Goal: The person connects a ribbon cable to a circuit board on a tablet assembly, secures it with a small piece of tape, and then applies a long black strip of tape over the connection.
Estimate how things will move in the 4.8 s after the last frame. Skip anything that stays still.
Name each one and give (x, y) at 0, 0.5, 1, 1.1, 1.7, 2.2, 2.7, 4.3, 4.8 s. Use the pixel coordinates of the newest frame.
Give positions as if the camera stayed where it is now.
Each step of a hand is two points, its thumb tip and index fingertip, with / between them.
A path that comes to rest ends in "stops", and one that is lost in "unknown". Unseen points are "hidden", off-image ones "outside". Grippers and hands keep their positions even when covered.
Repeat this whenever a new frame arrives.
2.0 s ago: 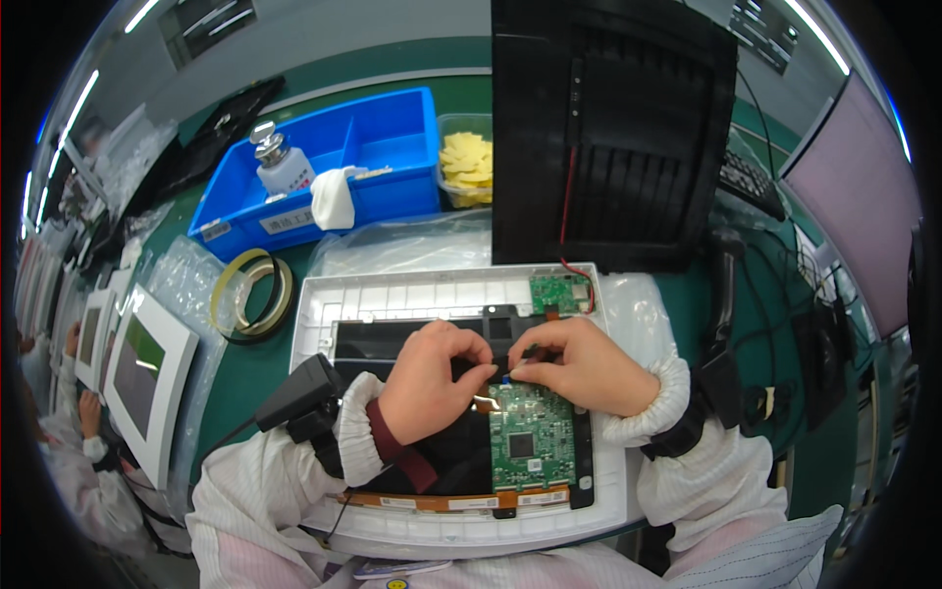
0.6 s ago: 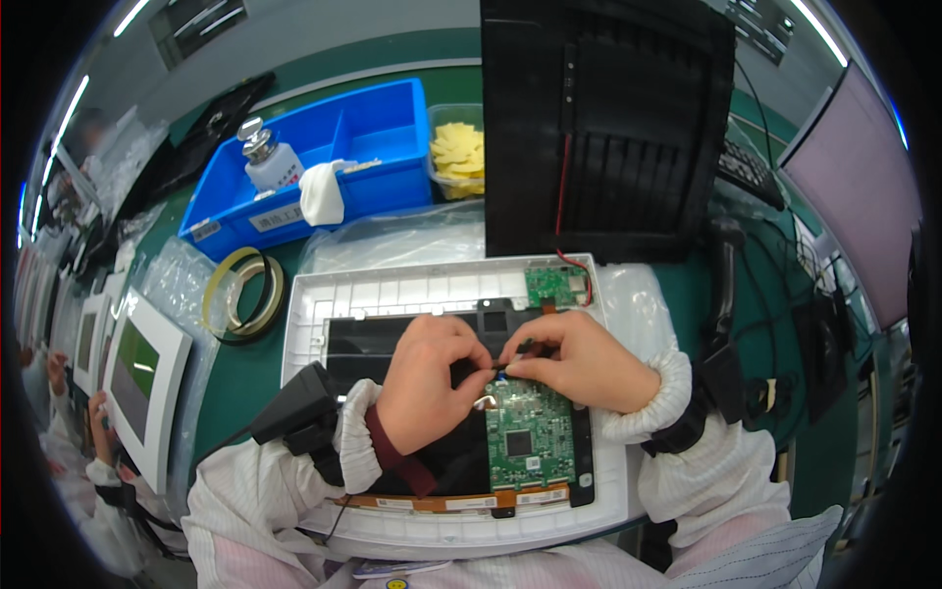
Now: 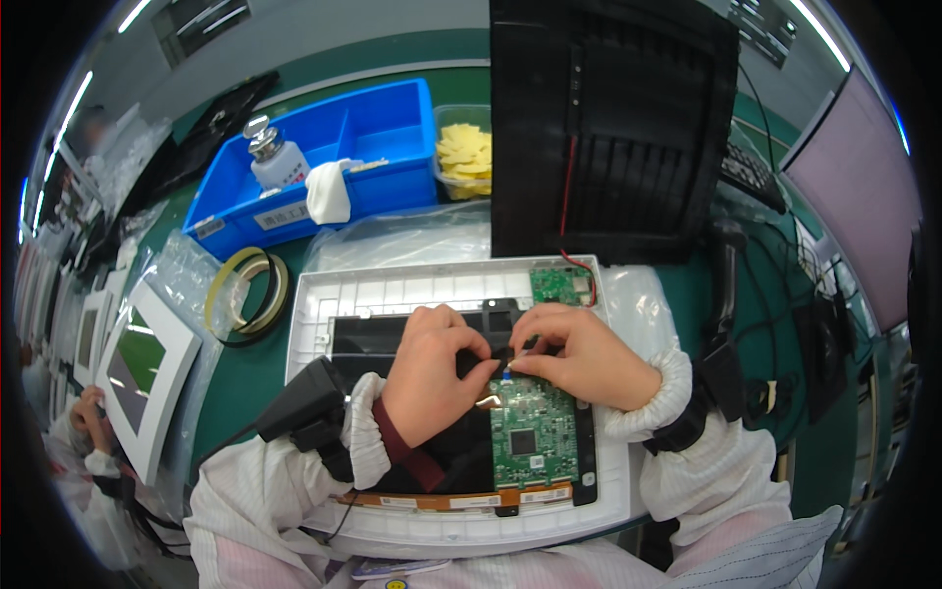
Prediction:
small flat ribbon cable with blue end: (505, 365) (509, 364) (508, 367) (507, 366) (507, 359) (502, 354) (483, 351) (514, 345) (511, 347)
left hand: (487, 368)/(481, 361) (488, 347)/(468, 323) (454, 380)/(497, 363) (451, 374)/(499, 354) (437, 361)/(496, 372) (429, 358)/(496, 371) (422, 341)/(459, 337) (501, 348)/(501, 334) (502, 344)/(499, 335)
right hand: (516, 369)/(518, 355) (517, 369)/(520, 355) (516, 368)/(520, 355) (516, 369)/(520, 356) (510, 363)/(513, 348) (504, 356)/(508, 353) (494, 350)/(496, 347) (517, 341)/(510, 330) (519, 341)/(512, 331)

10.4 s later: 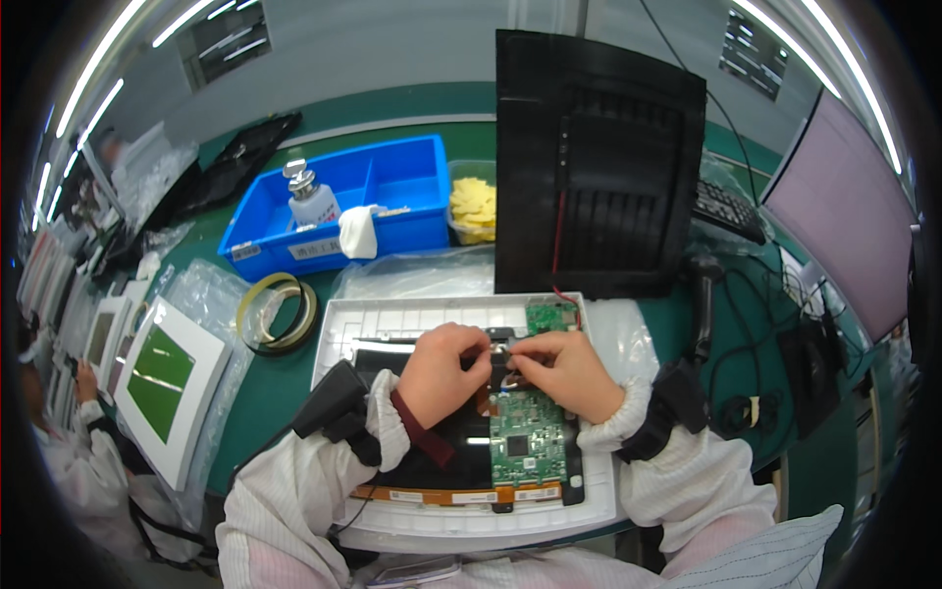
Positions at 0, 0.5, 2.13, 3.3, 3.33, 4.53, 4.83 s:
left hand: (486, 359)/(486, 349) (459, 217)/(456, 216) (453, 221)/(464, 219) (468, 254)/(467, 251) (470, 272)/(467, 269) (492, 389)/(498, 365) (491, 384)/(496, 361)

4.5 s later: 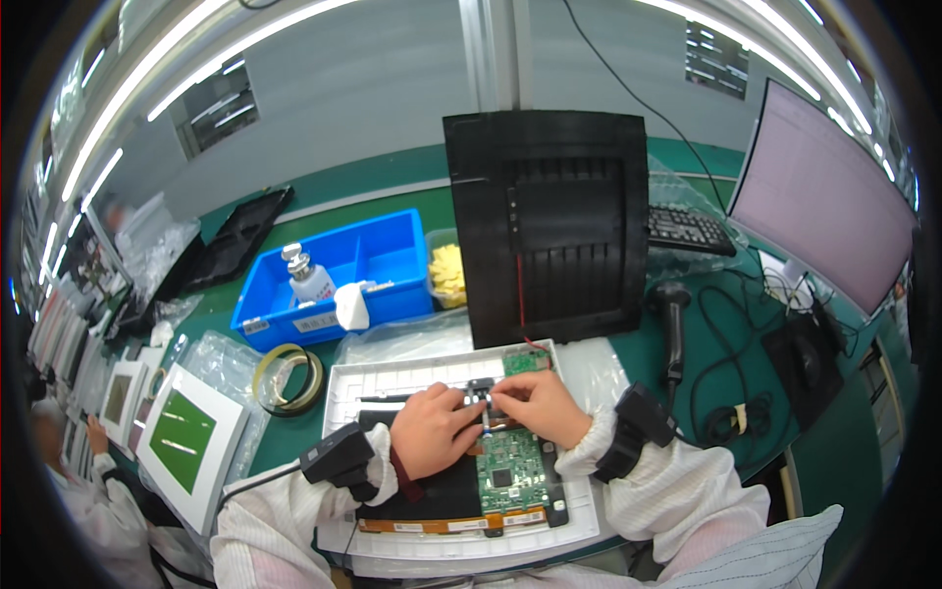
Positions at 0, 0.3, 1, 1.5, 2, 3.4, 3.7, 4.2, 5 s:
black tape roll with yellow backing: (284, 377) (284, 377) (284, 377) (284, 377) (284, 377) (279, 377) (286, 371) (277, 368) (387, 370)
left hand: (478, 431)/(482, 410) (477, 427)/(480, 406) (471, 417)/(477, 398) (469, 426)/(475, 409) (416, 382)/(418, 375) (270, 389)/(259, 390) (271, 408)/(262, 399) (250, 369)/(244, 365) (366, 370)/(356, 351)
right hand: (493, 398)/(489, 397) (493, 399)/(489, 398) (493, 398)/(491, 396) (505, 413)/(484, 402) (501, 412)/(487, 398) (488, 411)/(477, 395) (482, 405)/(478, 395) outside outside

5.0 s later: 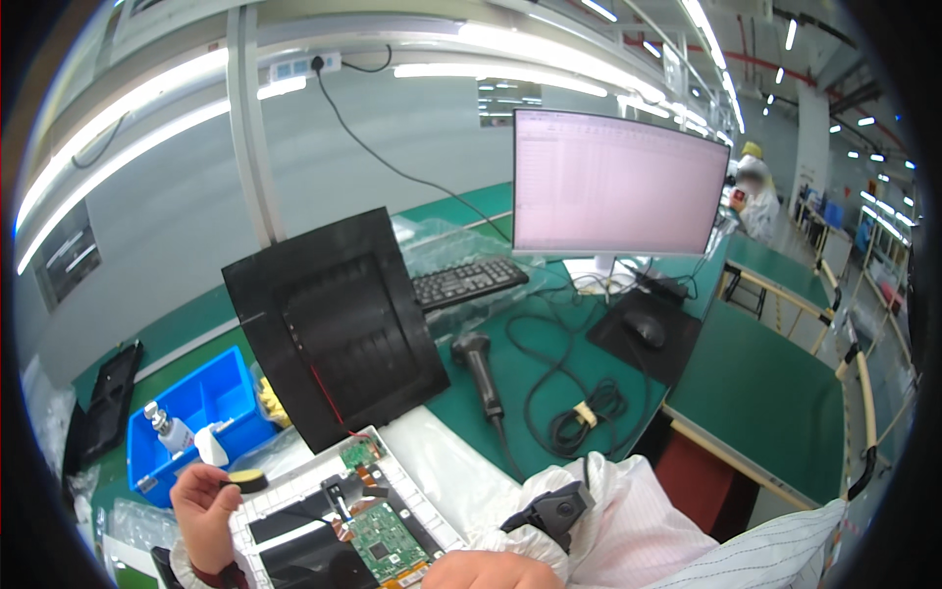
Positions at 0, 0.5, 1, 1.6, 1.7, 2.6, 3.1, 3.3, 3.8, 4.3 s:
black tape roll with yellow backing: (235, 486) (206, 509) (205, 512) (187, 515) (188, 515) (190, 516) (190, 517) (189, 517) (193, 522) (193, 524)
left hand: (233, 493)/(219, 479) (263, 519)/(259, 522) (325, 532)/(331, 527) (327, 514)/(333, 512) (325, 512)/(331, 510) (330, 512)/(332, 512) (330, 513)/(332, 512) (330, 516)/(333, 511) (329, 509)/(339, 516) (287, 491)/(281, 479)
right hand: outside outside outside (340, 510)/(334, 503) (342, 508)/(336, 502) (346, 510)/(340, 504) (342, 510)/(338, 504) (346, 511)/(342, 506) (349, 505)/(340, 509) (333, 494)/(333, 501)

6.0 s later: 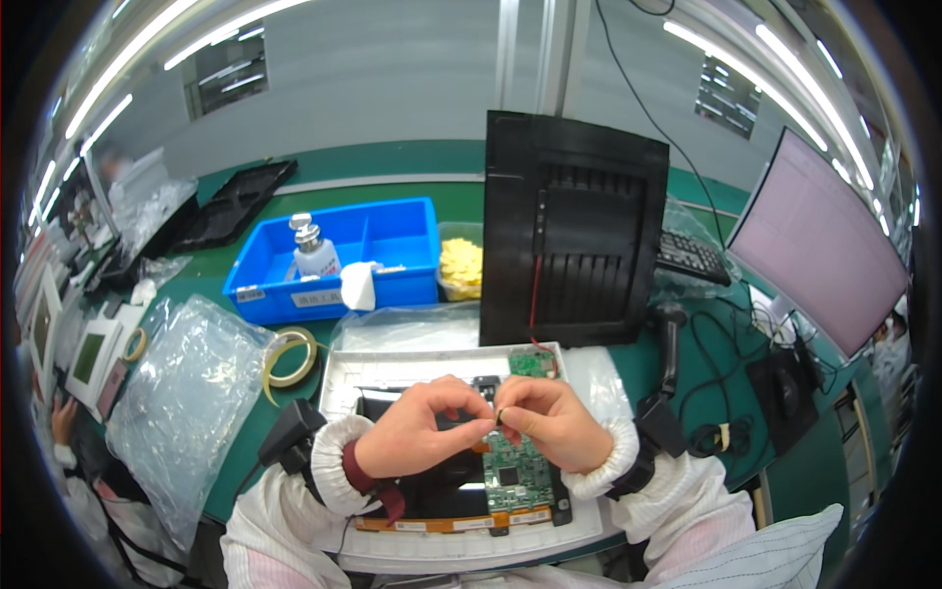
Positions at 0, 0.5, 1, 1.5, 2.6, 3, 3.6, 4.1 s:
small piece of black tape: (497, 417) (493, 409) (493, 404) (494, 404) (494, 403) (493, 408) (501, 391) (504, 377)
left hand: (490, 432)/(488, 423) (483, 417)/(482, 409) (481, 417)/(483, 411) (482, 418)/(486, 410) (484, 420)/(483, 414) (483, 423)/(482, 414) (469, 400)/(466, 394) (450, 266)/(450, 267)
right hand: (504, 416)/(500, 420) (502, 422)/(503, 409) (499, 419)/(500, 407) (500, 417)/(501, 407) (501, 416)/(501, 409) (502, 418)/(503, 410) (504, 409)/(503, 405) (507, 387)/(505, 386)

